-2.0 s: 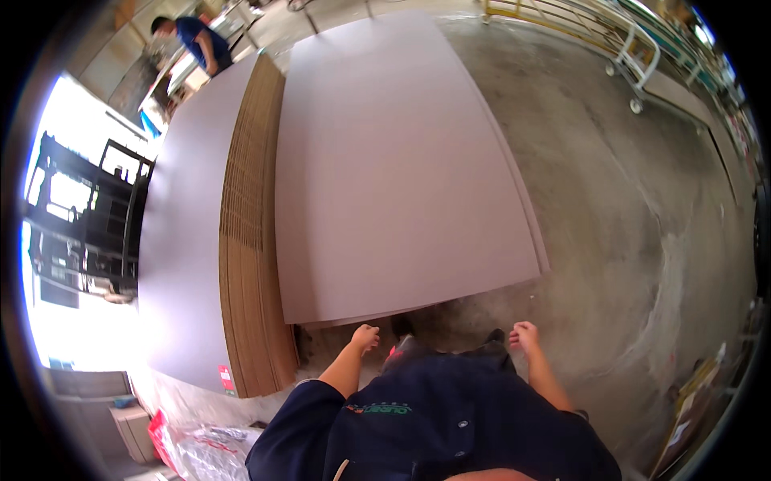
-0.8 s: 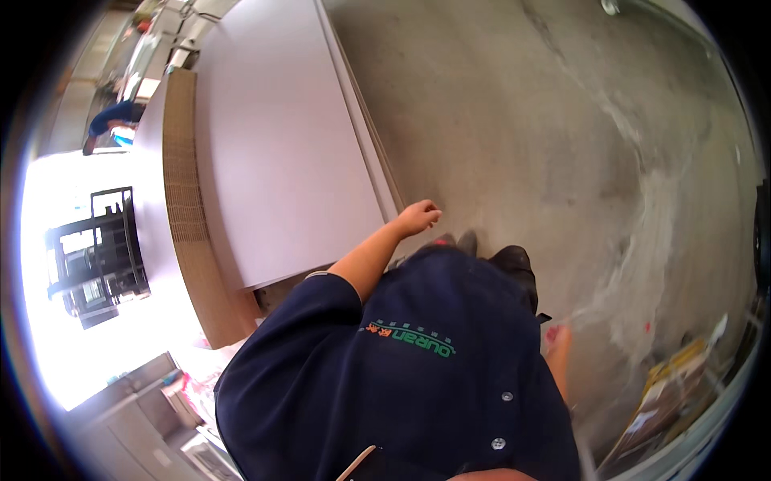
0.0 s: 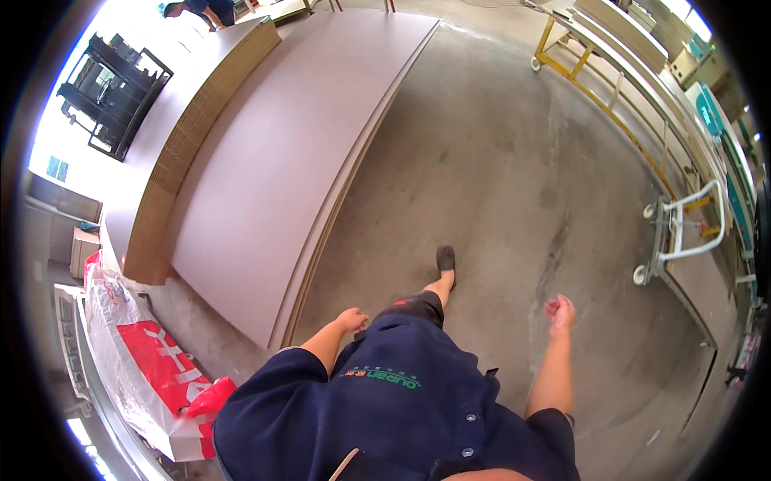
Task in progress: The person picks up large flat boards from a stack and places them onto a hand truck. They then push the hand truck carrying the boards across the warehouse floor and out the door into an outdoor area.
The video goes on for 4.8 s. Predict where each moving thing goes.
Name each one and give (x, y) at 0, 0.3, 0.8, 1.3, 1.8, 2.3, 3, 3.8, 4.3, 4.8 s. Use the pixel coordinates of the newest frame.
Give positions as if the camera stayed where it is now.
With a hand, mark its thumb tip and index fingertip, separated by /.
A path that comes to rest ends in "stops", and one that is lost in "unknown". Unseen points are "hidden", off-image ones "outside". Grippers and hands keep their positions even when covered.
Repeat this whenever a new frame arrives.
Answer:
left hand: (367, 315)/(365, 319) (399, 213)/(394, 218) (407, 133)/(405, 139) (421, 88)/(421, 93) (407, 14)/(406, 18) (436, 23)/(426, 26) (432, 20)/(422, 22) (431, 19)/(421, 21) (422, 7)/(420, 11) (406, 20)/(403, 28)
right hand: (559, 299)/(556, 300) (547, 267)/(542, 270) (550, 138)/(547, 141) (481, 30)/(478, 32) (458, 26)/(455, 28) (441, 46)/(438, 51) (433, 46)/(428, 50) (434, 44)/(428, 48) (476, 17)/(477, 21) outside

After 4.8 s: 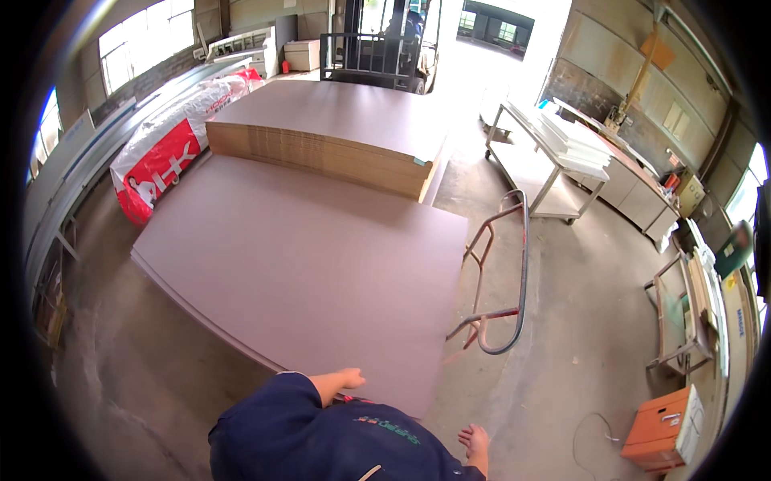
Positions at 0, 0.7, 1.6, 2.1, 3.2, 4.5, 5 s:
yellow hand truck with red metal handle: (488, 277) (488, 277) (488, 277) (488, 277) (492, 271) (473, 287) (488, 278)
thin stack of large mauve boards: (313, 271) (313, 271) (313, 271) (313, 271) (433, 211) (395, 292) (409, 232)
left hand: (365, 383)/(360, 379) (371, 379)/(363, 378) (418, 340)/(406, 349) (435, 307)/(425, 319) (475, 327)/(471, 338) (490, 302)/(489, 307) (486, 317)/(485, 327)
right hand: (477, 427)/(474, 427) (508, 421)/(505, 422) (543, 444)/(541, 444) (581, 365)/(577, 368) (512, 213)/(507, 207) (494, 200)/(495, 196) (504, 215)/(501, 209)

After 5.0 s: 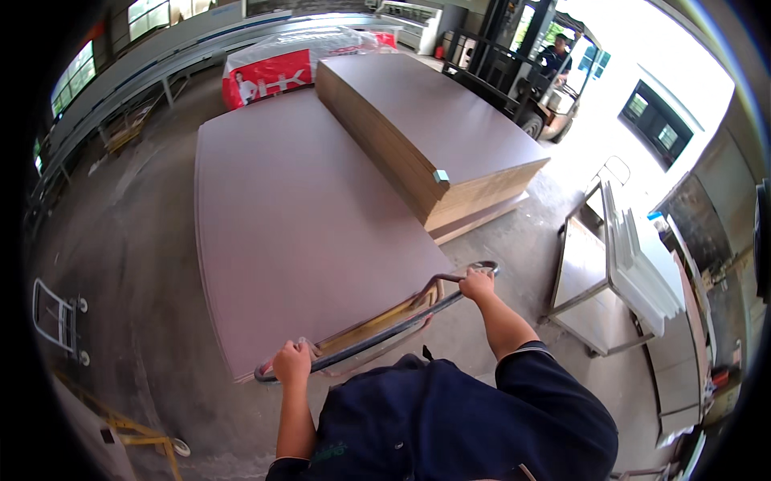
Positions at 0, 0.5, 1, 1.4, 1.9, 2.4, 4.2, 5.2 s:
yellow hand truck with red metal handle: (376, 327) (386, 322) (390, 328) (377, 324) (378, 328) (376, 332) (355, 346) (378, 419)
thin stack of large mauve boards: (295, 210) (305, 196) (312, 192) (308, 201) (293, 203) (284, 214) (295, 232) (363, 324)
left hand: (298, 344)/(294, 352) (293, 353)/(288, 357) (276, 357)/(276, 363) (277, 363)/(275, 366) (280, 359)/(278, 364) (281, 353)/(278, 360) (259, 370)/(254, 378) (264, 463)/(257, 465)
right hand: (463, 281)/(471, 274) (467, 282)/(472, 279) (469, 284)/(471, 282) (470, 287)/(471, 283) (471, 284)/(472, 280) (471, 282)/(473, 279) (447, 299)/(449, 299) (471, 402)/(469, 401)

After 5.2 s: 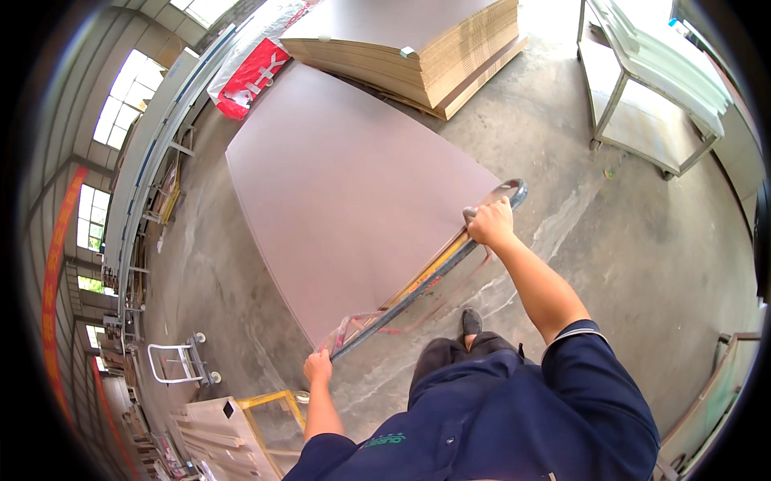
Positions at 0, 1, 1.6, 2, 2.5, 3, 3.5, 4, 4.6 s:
yellow hand truck with red metal handle: (422, 279) (494, 391) (542, 434) (565, 455) (584, 469) (613, 464) (615, 473) (620, 473) (626, 474)
thin stack of large mauve boards: (343, 180) (389, 297) (458, 368) (470, 421) (513, 446) (566, 448) (575, 467) (581, 474) (591, 468)
left hand: (324, 351)/(323, 359) (391, 438)/(387, 440) outside outside outside outside outside outside outside
right hand: (480, 221)/(481, 222) (565, 329)/(574, 320) (622, 378)/(624, 371) (647, 392)/(647, 384) (661, 407)/(662, 401) (671, 418)/(672, 412) (679, 417)/(680, 412) (681, 417)/(682, 412) (684, 423)/(685, 418)

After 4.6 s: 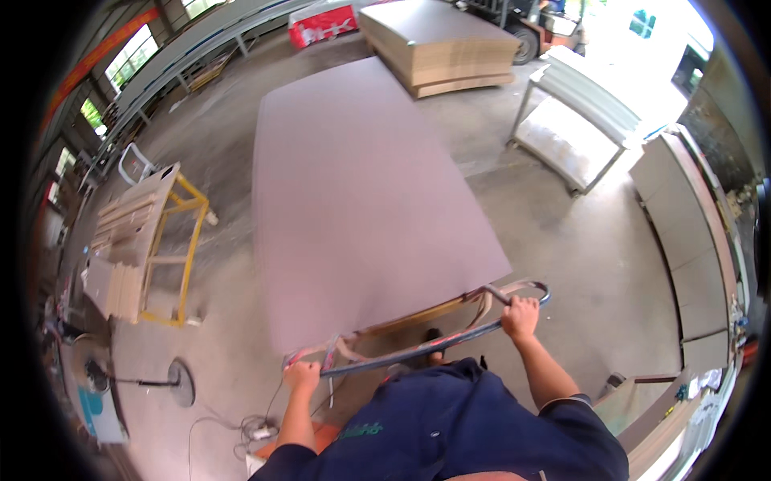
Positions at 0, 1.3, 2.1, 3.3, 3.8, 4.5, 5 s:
yellow hand truck with red metal handle: (416, 331) (422, 330) (434, 312) (505, 242) (521, 197) (494, 153) (465, 121)
thin stack of large mauve boards: (355, 186) (362, 176) (391, 164) (442, 127) (451, 108) (426, 90) (406, 72)
left hand: (314, 363)/(309, 370) (296, 367)/(286, 375) (324, 368)/(329, 381) (417, 310)/(414, 324) (472, 257)/(469, 270) (460, 198)/(459, 210) (427, 154)/(426, 165)
right hand: (511, 307)/(515, 305) (544, 285)/(537, 283) (531, 288)/(530, 289) (564, 209)/(563, 211) (569, 173)/(572, 174) (546, 133)/(550, 134) (515, 106)/(517, 107)

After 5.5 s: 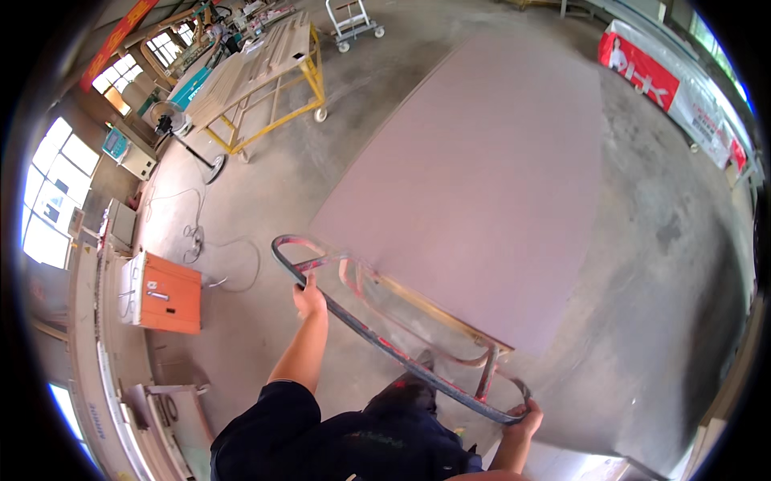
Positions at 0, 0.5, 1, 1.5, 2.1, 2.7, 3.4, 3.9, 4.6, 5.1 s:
yellow hand truck with red metal handle: (404, 319) (494, 249) (577, 202) (624, 173) (662, 156) (675, 134) (668, 110) (653, 92) (625, 63) (601, 40)
thin stack of large mauve boards: (482, 180) (553, 121) (596, 93) (616, 81) (639, 80) (640, 70) (633, 59) (621, 46) (601, 28) (581, 11)
left hand: (308, 273)/(305, 279) (380, 206)/(370, 218) (474, 168)/(462, 181) (562, 153)/(553, 167) (627, 143)/(624, 158) (665, 132)/(663, 143) (666, 111)/(666, 118) (647, 89)/(647, 95) (611, 50)/(611, 57) (581, 27)/(578, 32)
right hand: (531, 399)/(530, 405) (596, 305)/(595, 307) (645, 246)/(644, 247) (675, 204)/(675, 205) (690, 171)/(688, 172) (695, 146)/(696, 147) (685, 119)/(685, 120) (670, 100)/(671, 101) (641, 66)/(642, 67) (616, 45)/(618, 45)

